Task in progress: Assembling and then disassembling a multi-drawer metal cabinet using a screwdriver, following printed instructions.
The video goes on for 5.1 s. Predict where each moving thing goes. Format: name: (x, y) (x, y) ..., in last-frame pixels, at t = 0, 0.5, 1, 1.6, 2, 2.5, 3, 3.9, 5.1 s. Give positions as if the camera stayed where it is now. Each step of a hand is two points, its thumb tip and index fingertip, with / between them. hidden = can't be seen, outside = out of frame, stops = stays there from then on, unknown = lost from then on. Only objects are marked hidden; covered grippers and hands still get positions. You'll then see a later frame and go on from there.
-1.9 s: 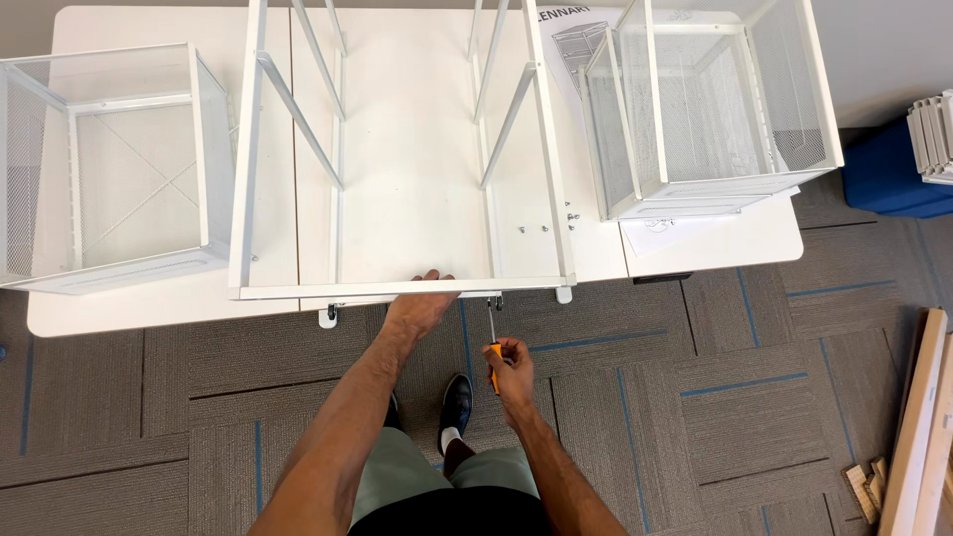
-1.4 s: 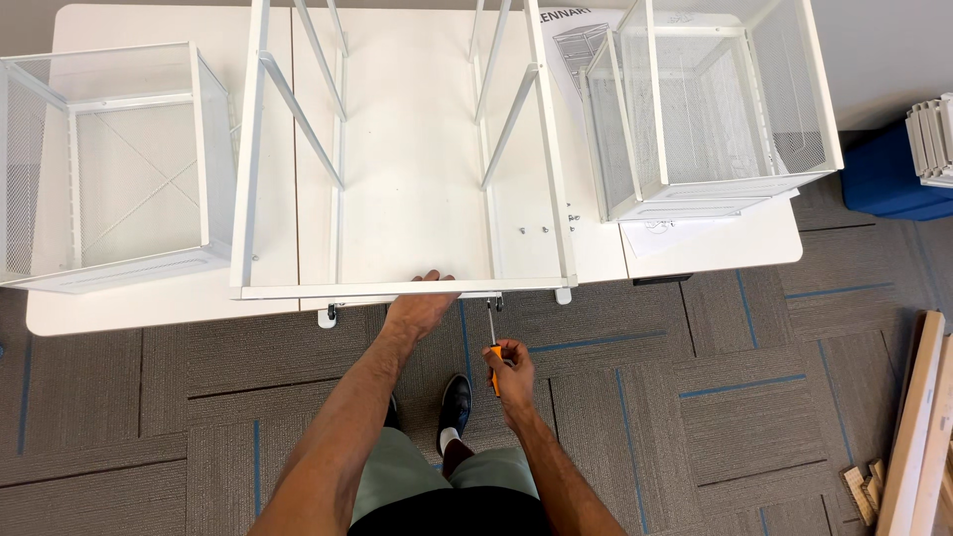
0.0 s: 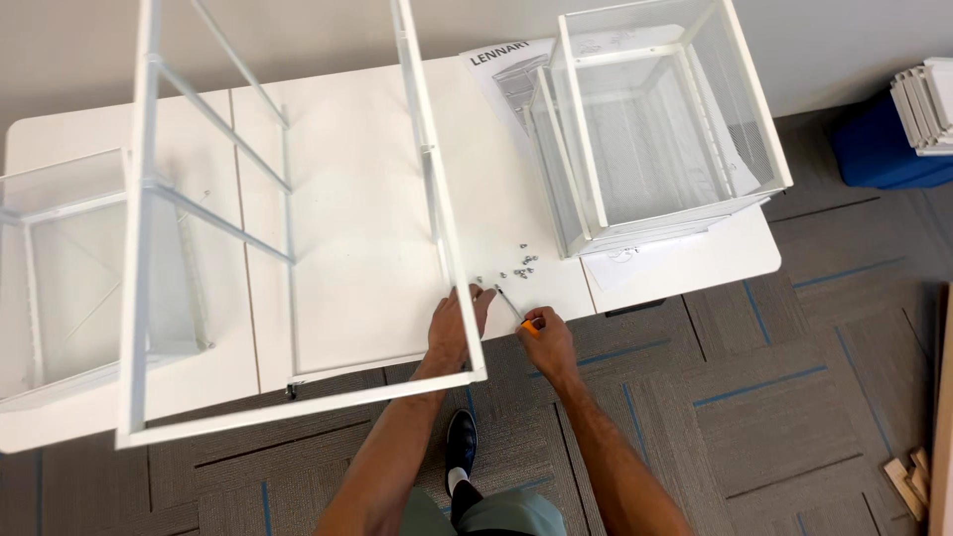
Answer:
orange-handled screwdriver: (524, 320) (533, 324) (528, 391) (370, 450) (345, 456) (343, 435) (335, 435) stops
left hand: (481, 308)/(490, 295) (490, 291)/(499, 282) (364, 348)/(366, 330) (280, 371)/(283, 364) (317, 358)/(308, 352) (309, 369)/(297, 335) (308, 366)/(300, 330) (302, 356)/(304, 364) (310, 345)/(309, 362)
right hand: (516, 331)/(525, 321) (526, 332)/(534, 322) (535, 382)/(513, 391) (359, 454)/(366, 460) (333, 453)/(343, 459) (342, 429)/(332, 446) (323, 437)/(332, 440) (325, 434)/(331, 439) (313, 440)/(328, 430)

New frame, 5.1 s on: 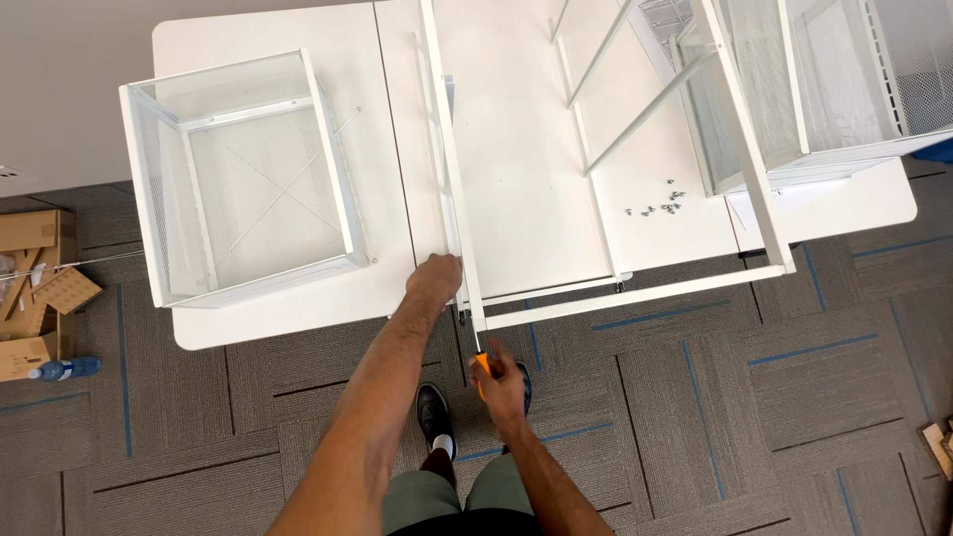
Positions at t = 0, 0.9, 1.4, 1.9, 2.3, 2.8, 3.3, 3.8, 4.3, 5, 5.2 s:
right hand: (468, 357)/(474, 351) (479, 356)/(463, 360) (477, 353)/(464, 357) (478, 354)/(483, 349) (468, 354)/(465, 371) (476, 357)/(471, 359) (474, 360)/(475, 351) (475, 351)/(455, 376) (471, 359)/(460, 361) (479, 357)/(467, 359) (468, 358)/(475, 360)

